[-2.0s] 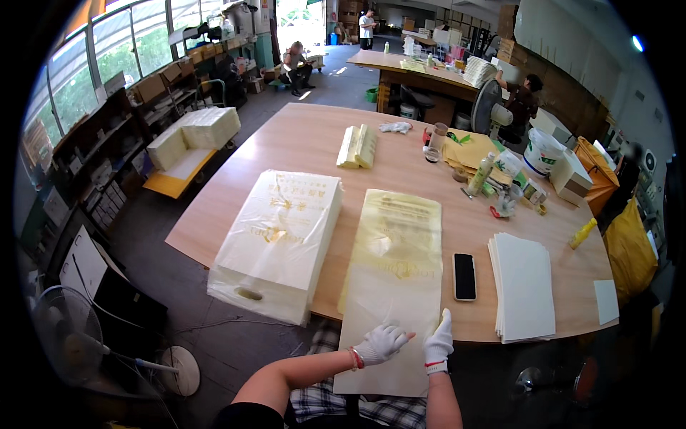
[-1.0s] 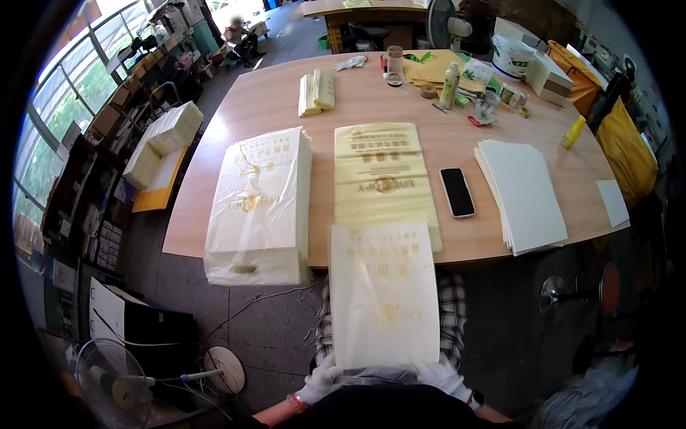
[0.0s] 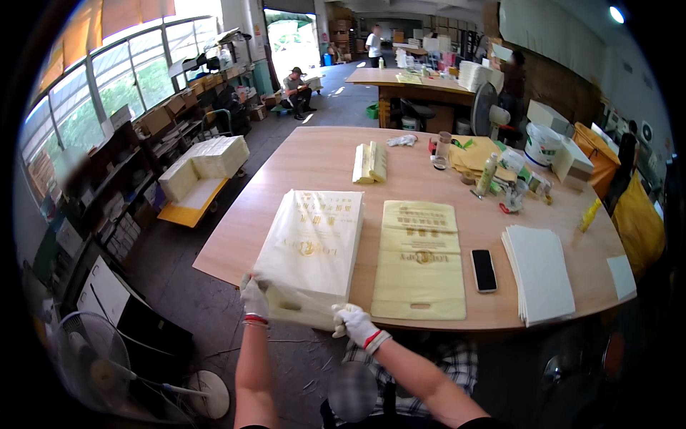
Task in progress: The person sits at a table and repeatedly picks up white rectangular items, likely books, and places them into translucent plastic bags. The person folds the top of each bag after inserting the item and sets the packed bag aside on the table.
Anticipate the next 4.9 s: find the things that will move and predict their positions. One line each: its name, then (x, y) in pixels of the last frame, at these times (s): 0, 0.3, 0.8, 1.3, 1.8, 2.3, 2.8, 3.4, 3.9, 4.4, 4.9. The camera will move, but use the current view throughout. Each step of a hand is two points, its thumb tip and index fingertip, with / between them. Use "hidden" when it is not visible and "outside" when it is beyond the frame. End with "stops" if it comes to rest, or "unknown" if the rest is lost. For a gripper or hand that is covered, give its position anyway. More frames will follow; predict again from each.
translucent printed plastic bag: (420, 257) (420, 257) (420, 260) (423, 258) (429, 257) (419, 271) (421, 275) (421, 275) (419, 269) (422, 276) (424, 260)
white rectangular paper booklet: (541, 272) (541, 272) (541, 272) (541, 272) (541, 272) (541, 272) (551, 271) (498, 329) (501, 324) (422, 326) (419, 331)
left hand: (254, 280)/(255, 280) (296, 337)/(297, 336) (422, 307)/(419, 306) (420, 276)/(420, 280) (440, 263)/(445, 251) (407, 298)/(412, 281) (481, 352)/(485, 347) (464, 369)/(468, 345) (421, 291)/(419, 268) (435, 329)/(440, 307) (382, 309)/(379, 295)
right hand: (339, 309)/(335, 309) (392, 348)/(385, 344) (445, 367)/(437, 365) (438, 296)/(434, 298) (416, 290)/(422, 283) (517, 326)/(535, 306) (539, 305)/(541, 303) (494, 351)/(483, 344) (488, 368)/(493, 357) (456, 325)/(474, 314) (463, 312)/(471, 298)

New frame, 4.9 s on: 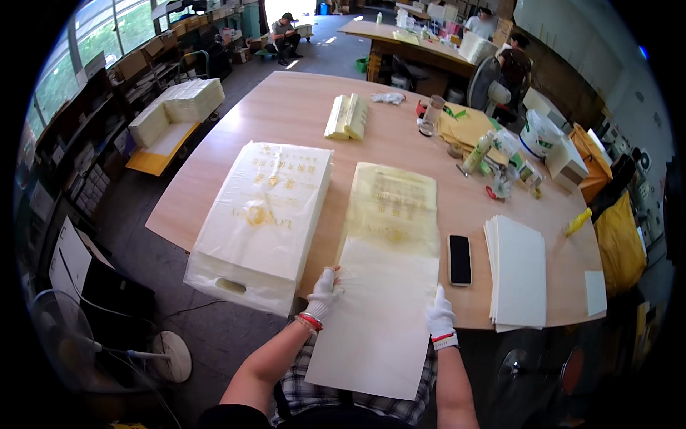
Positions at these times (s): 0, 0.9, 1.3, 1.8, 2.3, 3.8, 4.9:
translucent printed plastic bag: (391, 234) (364, 344) (378, 323) (340, 257) (262, 214) stops
white rectangular paper booklet: (377, 314) (367, 345) (382, 318) (341, 247) (267, 203) stops
translucent printed plastic bag: hidden (408, 249) (408, 249) (408, 249) (408, 249) (402, 236) (392, 247)
left hand: (339, 286)/(336, 269) (306, 403)/(303, 399) (310, 384)/(313, 382) (277, 345)/(277, 343) (223, 296)/(224, 293) (382, 231)/(382, 228) (355, 309)/(360, 287)
right hand: (428, 300)/(438, 285) (387, 415)/(387, 406) (409, 400)/(411, 399) (371, 330)/(360, 326) (318, 313)/(314, 308) (400, 296)/(415, 288) (436, 268)/(467, 256)

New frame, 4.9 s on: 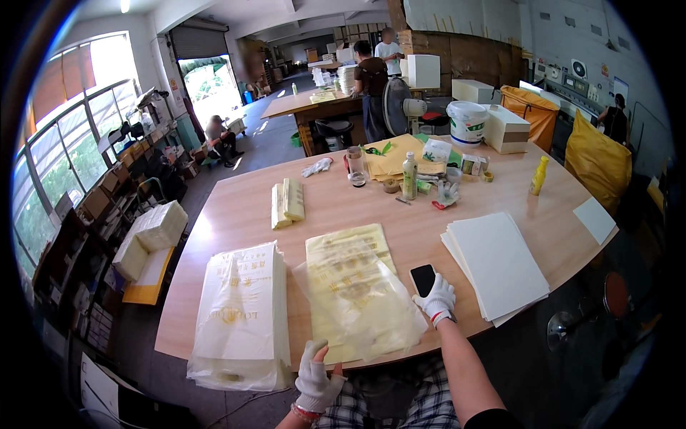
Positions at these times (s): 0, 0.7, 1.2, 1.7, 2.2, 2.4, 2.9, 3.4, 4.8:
translucent printed plastic bag: (359, 302) (359, 302) (359, 302) (359, 302) (359, 302) (359, 302) (359, 302) (374, 302) (361, 297)
white rectangular paper booklet: (497, 264) (497, 264) (497, 264) (500, 262) (501, 258) (504, 265) (469, 338) (497, 338) (364, 359)
left hand: (337, 365)/(327, 346) (362, 410)/(358, 396) (391, 410)/(395, 402) (423, 403)/(429, 395) (457, 397)/(461, 390) (462, 375)/(466, 370) (438, 390)/(431, 361) (412, 324)/(413, 312) (373, 359)/(374, 344)
right hand: (416, 298)/(440, 274) (422, 306)/(443, 281) (486, 316)/(498, 294) (487, 313)/(500, 284) (500, 292)/(503, 284) (497, 307)/(497, 305) (491, 357)/(477, 350) (484, 379)/(495, 362) (406, 339)/(415, 316)

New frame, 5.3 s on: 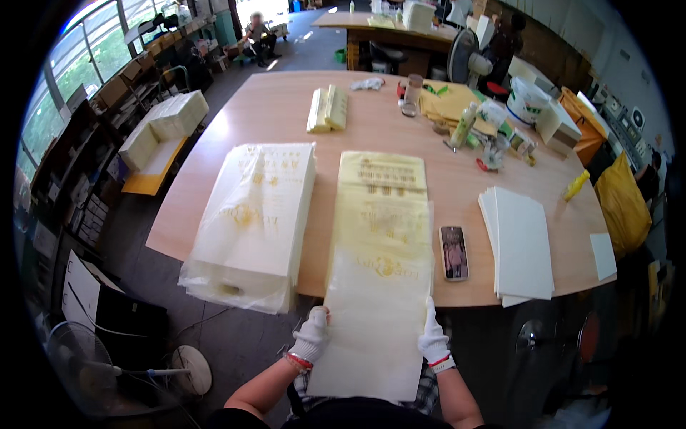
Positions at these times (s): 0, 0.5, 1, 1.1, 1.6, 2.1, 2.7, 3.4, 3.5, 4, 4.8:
translucent printed plastic bag: (381, 263) (362, 328) (372, 299) (357, 280) (250, 217) stops
white rectangular paper booklet: (373, 322) (363, 324) (372, 294) (358, 273) (252, 204) stops
translucent printed plastic bag: hidden (384, 223) (384, 223) (384, 223) (384, 223) (384, 223) (393, 220) (386, 221) (376, 228) (377, 239) (377, 239)
white rectangular paper booklet: (520, 242) (520, 242) (520, 242) (520, 242) (520, 242) (520, 242) (520, 242) (520, 242) (520, 242) (526, 246) (464, 312)
left hand: (324, 322)/(325, 312) (322, 385)/(322, 379) (329, 360)/(332, 359) (311, 351)/(314, 354) (199, 276)/(197, 273) (375, 294)/(371, 286) (379, 266)/(377, 262) (388, 241)/(391, 225) (382, 256)/(380, 234) (387, 290)/(393, 268) (435, 351)/(434, 322)
right hand: (423, 326)/(433, 296) (408, 388)/(416, 370) (410, 354)/(404, 343) (382, 343)/(373, 326) (281, 289)/(280, 293) (388, 336)/(383, 332) (392, 274)/(384, 271) (368, 271)/(379, 256) (380, 293)/(383, 279) (503, 279)/(517, 264) (465, 336)/(456, 321)

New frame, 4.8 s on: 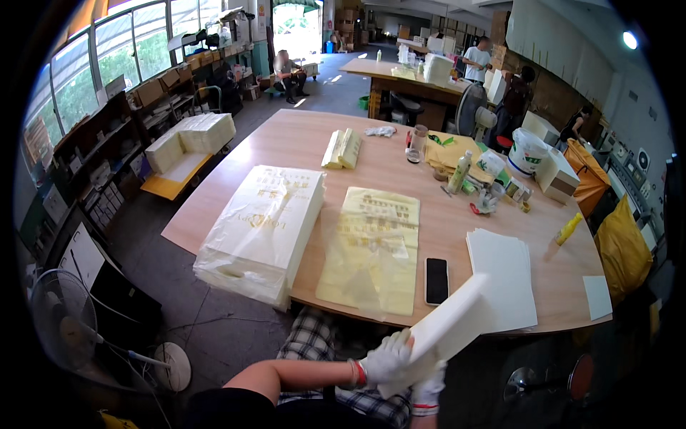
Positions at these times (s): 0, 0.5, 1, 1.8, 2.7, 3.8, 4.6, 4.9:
translucent printed plastic bag: (367, 268) (374, 252) (379, 263) (363, 316) (357, 292) (265, 224) stops
white rectangular paper booklet: (442, 332) (466, 311) (373, 308) (355, 342) (356, 286) (269, 215) stops
translucent printed plastic bag: hidden hidden hidden (373, 233) (373, 233) (373, 233) (378, 241) (372, 247)
left hand: (410, 368)/(412, 341) (383, 265)/(385, 249) (385, 319)/(392, 302) (300, 369)/(300, 359) (302, 338)/(301, 338) (368, 302)/(364, 295) (359, 242)/(361, 246) (382, 256)/(386, 246)
right hand: (443, 359)/(436, 347) (440, 356)/(447, 343) (410, 306)/(426, 298) (395, 394)/(408, 364) (364, 351)/(361, 340) (372, 356)/(366, 353) (395, 306)/(406, 299) (364, 282)/(375, 272)

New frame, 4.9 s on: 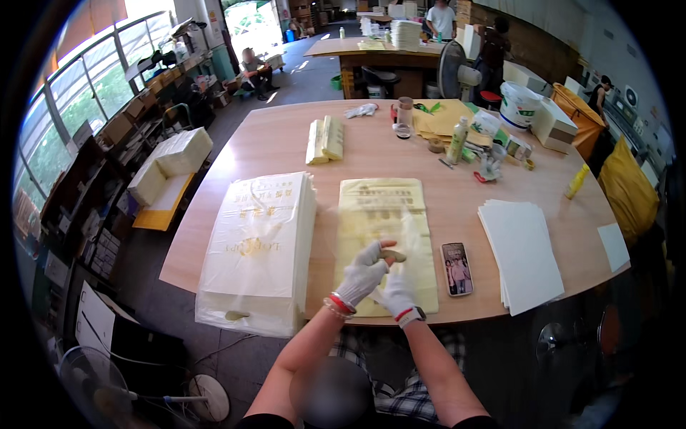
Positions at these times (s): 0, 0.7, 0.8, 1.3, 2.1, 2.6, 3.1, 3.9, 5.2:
translucent printed plastic bag: (377, 252) (386, 274) (381, 276) (381, 276) (375, 275) (379, 261) (383, 275) (379, 334) (264, 251)
white rectangular paper booklet: (522, 254) (524, 253) (525, 252) (494, 320) (445, 322) (385, 300) (382, 353) (378, 334) (266, 239)
left hand: (390, 261)/(393, 247) (389, 323)/(395, 299) (410, 341)/(419, 326) (461, 340)/(464, 327) (391, 289)/(384, 268) (402, 324)/(408, 309) (337, 336)/(334, 327) (340, 395)/(340, 393) (225, 228)/(222, 236)
right hand: (376, 286)/(385, 273) (506, 310)/(529, 283) (513, 302)/(531, 279) (483, 365)/(488, 357) (454, 359)/(462, 339) (422, 302)/(438, 282) (434, 343)/(442, 311) (443, 395)/(445, 379) (303, 247)/(301, 236)

